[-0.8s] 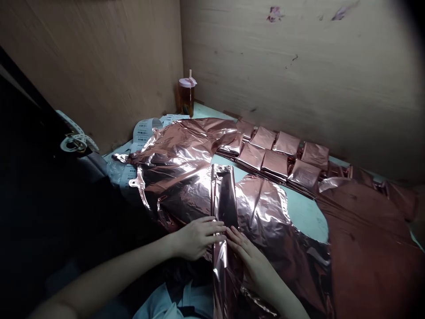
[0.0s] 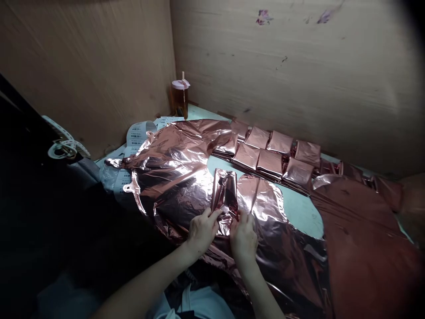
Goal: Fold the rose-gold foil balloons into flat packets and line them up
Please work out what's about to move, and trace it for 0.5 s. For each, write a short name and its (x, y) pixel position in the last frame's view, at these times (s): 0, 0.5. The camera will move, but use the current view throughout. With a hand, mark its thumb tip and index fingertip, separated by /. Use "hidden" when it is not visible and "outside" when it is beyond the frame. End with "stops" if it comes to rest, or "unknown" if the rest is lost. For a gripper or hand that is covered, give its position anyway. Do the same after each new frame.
left hand: (213, 221)/(221, 210) (214, 252)/(220, 216)
right hand: (236, 219)/(235, 213) (222, 243)/(225, 211)

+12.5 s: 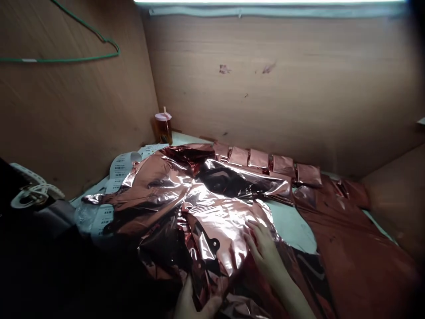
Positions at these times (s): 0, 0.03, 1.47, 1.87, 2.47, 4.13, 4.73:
rose-gold foil balloon: (222, 226) (222, 228) (242, 252) (251, 252) (264, 248) (227, 226) (218, 226)

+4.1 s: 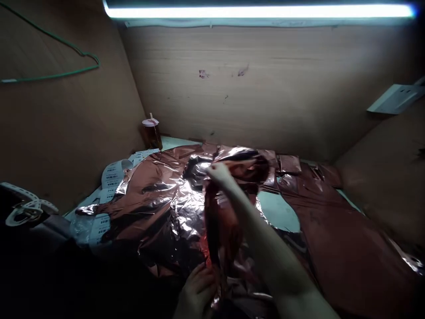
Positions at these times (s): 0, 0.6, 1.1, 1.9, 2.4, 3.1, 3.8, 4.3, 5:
rose-gold foil balloon: (219, 217) (212, 219) (210, 229) (221, 235) (211, 233) (211, 234) (215, 238) (216, 243) (220, 234)
left hand: (216, 296)/(223, 286) (220, 313)/(224, 315) (188, 260)/(199, 239) (188, 242)/(182, 218) unknown
right hand: (194, 173)/(197, 172) (216, 221)/(216, 206) (243, 254)/(226, 247) (252, 230)/(253, 242) (249, 258)/(240, 251) (244, 241)/(250, 253) (248, 251)/(250, 248) (259, 264)/(250, 263) (249, 237)/(246, 228)

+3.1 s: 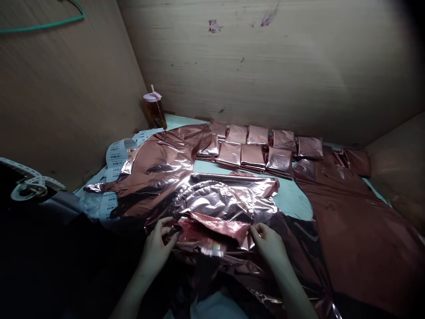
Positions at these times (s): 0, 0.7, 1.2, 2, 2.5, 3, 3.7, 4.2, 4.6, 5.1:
rose-gold foil balloon: (216, 217) (220, 221) (221, 226) (226, 218) (224, 216) (220, 215) (230, 232) (224, 235) (221, 246) (220, 212)
left hand: (178, 230)/(175, 226) (222, 266)/(229, 237) (182, 244)/(190, 243) (220, 229)/(225, 212) (217, 223)/(215, 205) (216, 224)/(214, 208) (210, 248)/(221, 234) (205, 202)/(209, 204) (206, 258)/(220, 245) (210, 227)/(210, 221)
right hand: (250, 226)/(256, 238) (254, 236)/(256, 233) (265, 250)/(255, 248) (256, 223)/(253, 214) (235, 251)/(233, 228) (219, 185)/(220, 187) (229, 254)/(216, 245) (236, 237)/(218, 229) (239, 264)/(219, 246) (232, 228)/(232, 221)

